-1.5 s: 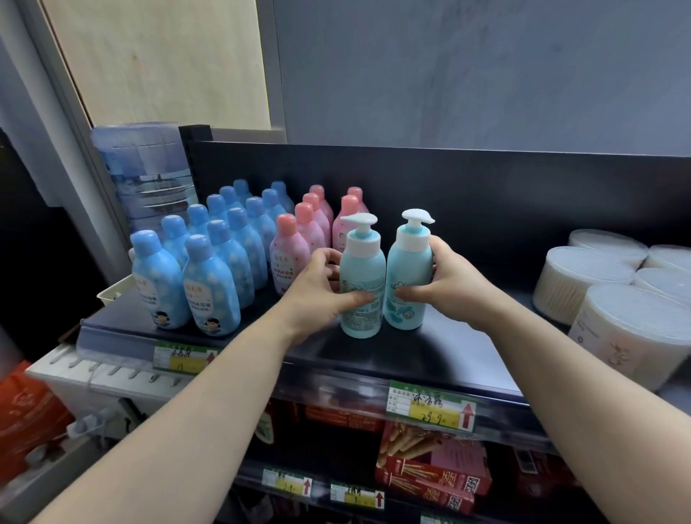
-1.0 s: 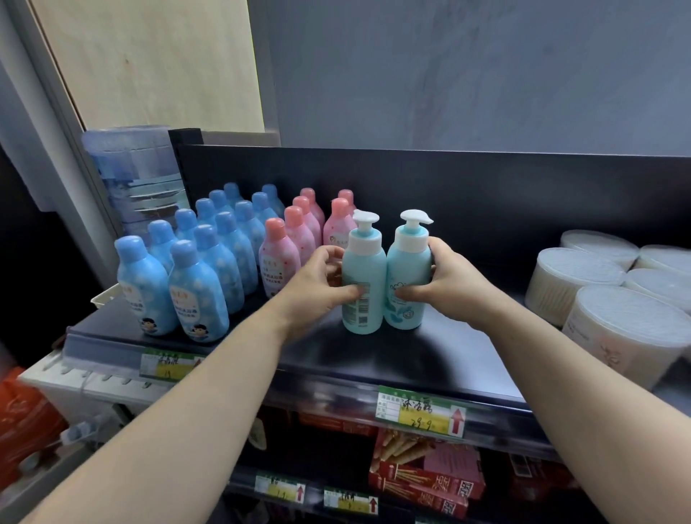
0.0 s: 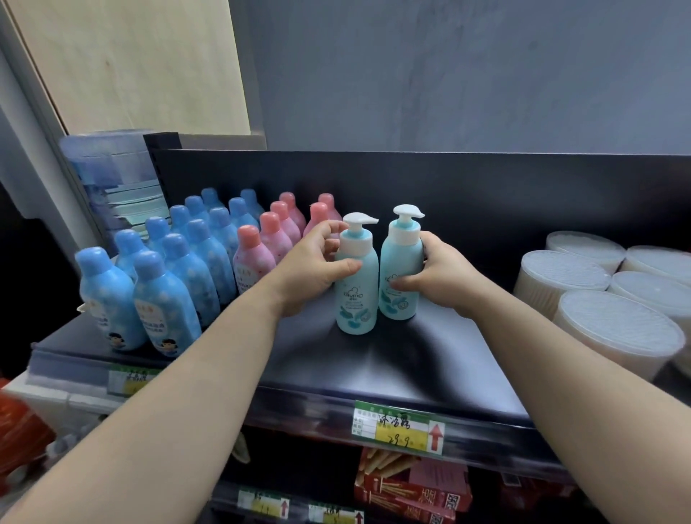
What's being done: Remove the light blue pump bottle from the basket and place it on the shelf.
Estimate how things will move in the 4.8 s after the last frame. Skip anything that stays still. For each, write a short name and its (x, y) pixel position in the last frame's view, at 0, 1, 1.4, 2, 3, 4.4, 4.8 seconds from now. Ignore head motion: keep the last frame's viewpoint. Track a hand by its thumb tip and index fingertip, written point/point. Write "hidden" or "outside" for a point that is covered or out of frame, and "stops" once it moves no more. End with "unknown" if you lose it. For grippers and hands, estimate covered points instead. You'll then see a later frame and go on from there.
light blue pump bottle: (356, 283) (349, 267) (360, 254) (359, 249) hidden hidden hidden
light blue pump bottle: (401, 270) (370, 232) (375, 207) stops
left hand: (358, 264)/(356, 232) (362, 267)/(341, 239) (376, 256)/(357, 232) (337, 286)/(329, 260) outside outside outside
right hand: (392, 282)/(398, 242) (365, 248)/(382, 216) (360, 277)/(366, 248) (348, 266)/(370, 246) outside outside outside

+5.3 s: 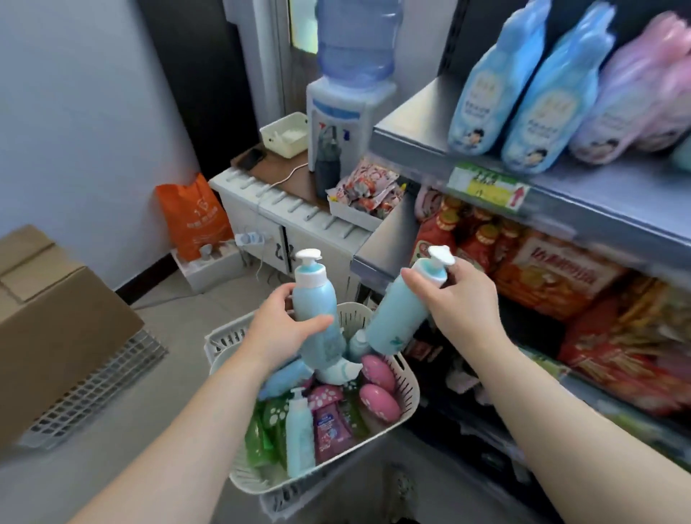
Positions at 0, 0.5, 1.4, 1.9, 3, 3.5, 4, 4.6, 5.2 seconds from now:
light blue pump bottle: (316, 313) (495, 204) outside outside outside outside outside outside hidden
light blue pump bottle: (405, 306) (617, 195) outside outside outside stops
left hand: (332, 318)/(309, 286) (497, 221)/(476, 175) outside outside outside outside outside (604, 230)/(602, 209) (297, 386)/(292, 362)
right hand: (406, 269)/(420, 273) (643, 110)/(650, 137) outside outside outside outside outside (658, 211)/(673, 184) (371, 364)/(375, 338)

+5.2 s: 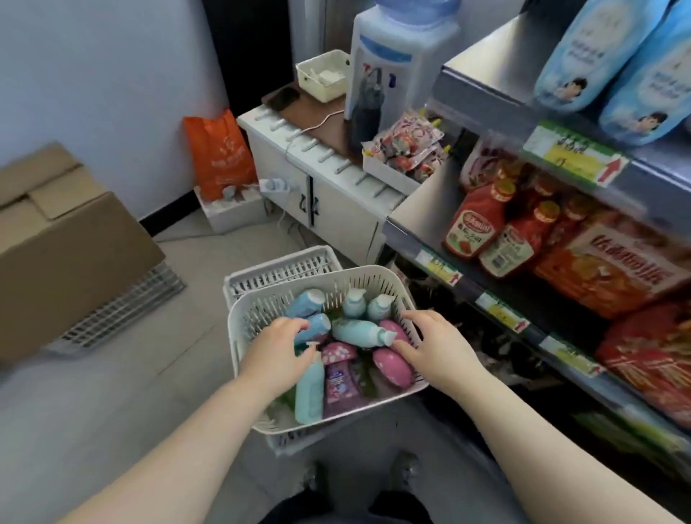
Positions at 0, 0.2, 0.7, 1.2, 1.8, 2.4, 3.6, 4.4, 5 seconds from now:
light blue pump bottle: (362, 333) (362, 333) (351, 330) (348, 328) (347, 304) (425, 232) outside outside outside
light blue pump bottle: (309, 389) (309, 389) (308, 381) (311, 378) (289, 332) (331, 242) outside outside outside
left hand: (313, 346)/(310, 322) (295, 363)/(289, 340) (317, 378)/(298, 369) (327, 383)/(302, 377) (304, 334)/(283, 313) (345, 252)/(337, 219) outside outside outside
right hand: (393, 336)/(399, 309) (373, 349)/(378, 321) (369, 347)/(368, 322) (366, 335)/(361, 321) (353, 288)/(362, 277) (447, 186)/(472, 165) outside outside outside

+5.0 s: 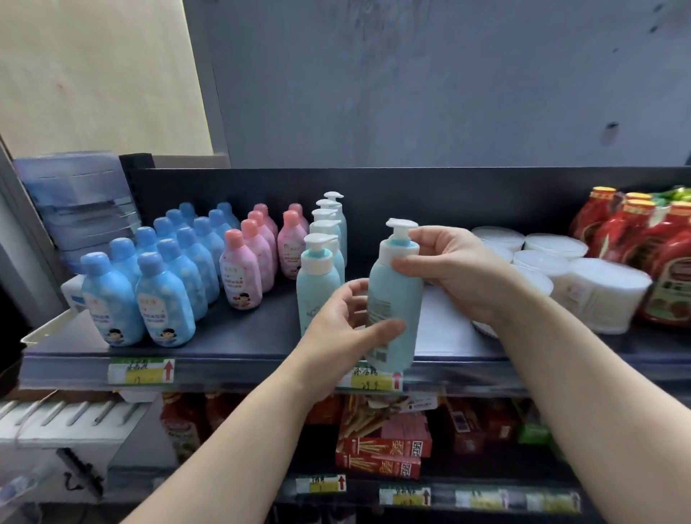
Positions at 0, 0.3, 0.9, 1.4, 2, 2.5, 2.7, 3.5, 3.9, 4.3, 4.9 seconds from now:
light blue pump bottle: (394, 305) (406, 296) (379, 234) (361, 238) (344, 219) stops
left hand: (408, 327)/(387, 283) (428, 315)/(400, 284) (330, 248)/(320, 227) (323, 250)/(318, 237) (313, 274)/(304, 244) outside/(93, 489) outside outside outside outside outside
right hand: (385, 266)/(383, 248) (397, 255)/(390, 242) (368, 201)/(374, 199) (357, 210)/(361, 212) (354, 221)/(368, 205) outside/(159, 459) outside outside outside outside outside

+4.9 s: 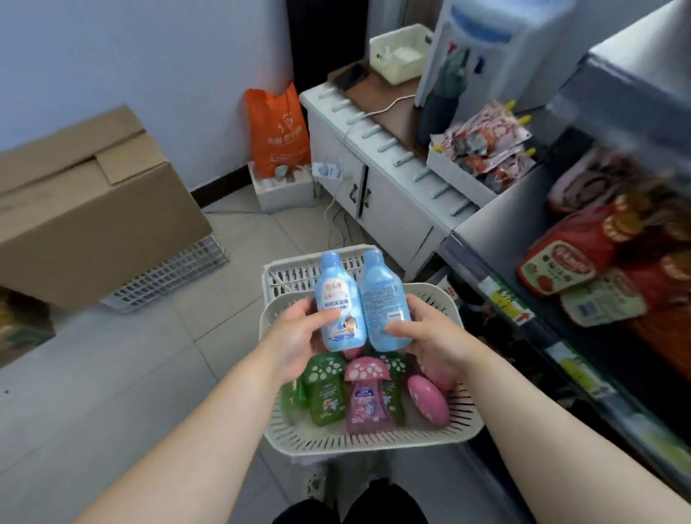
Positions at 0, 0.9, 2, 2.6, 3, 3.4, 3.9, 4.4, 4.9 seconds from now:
blue capped baby wash bottle: (339, 305) (604, 88) (561, 28) (595, 15) outside hidden outside outside outside
blue capped baby wash bottle: (383, 304) outside outside outside outside outside outside outside outside
left hand: (340, 314)/(339, 300) (611, 123)/(598, 49) (580, 59)/outside (614, 46)/outside outside outside outside outside (448, 232)/(419, 170)
right hand: (382, 332)/(378, 306) outside outside outside unknown

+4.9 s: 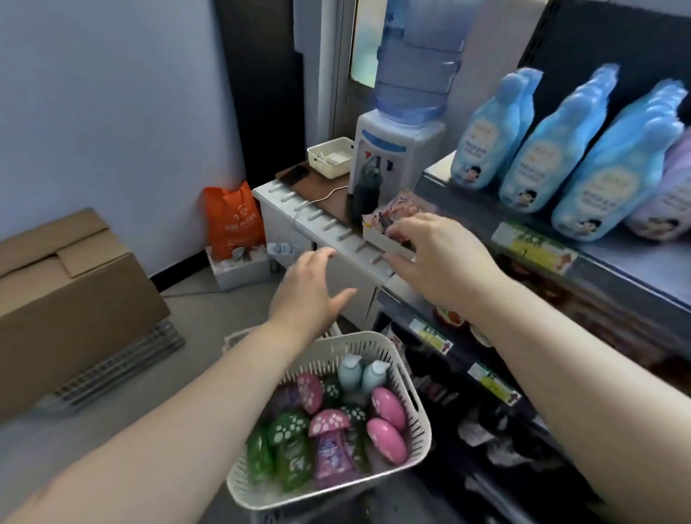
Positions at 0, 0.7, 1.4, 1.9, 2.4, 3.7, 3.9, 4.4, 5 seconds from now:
light blue pump bottle: (350, 372) (350, 372) (350, 370) (336, 365) (359, 341) outside outside outside outside
light blue pump bottle: (374, 376) (374, 376) (364, 375) (368, 364) (425, 365) outside outside outside outside
left hand: (355, 286)/(332, 248) (303, 437)/(294, 410) (348, 368)/(346, 365) (339, 359)/(337, 351) (367, 302)/(368, 293) outside outside outside outside
right hand: (388, 248)/(385, 229) (353, 397)/(352, 385) (370, 367)/(365, 362) (380, 345)/(379, 338) (449, 320)/(441, 301) outside outside outside outside

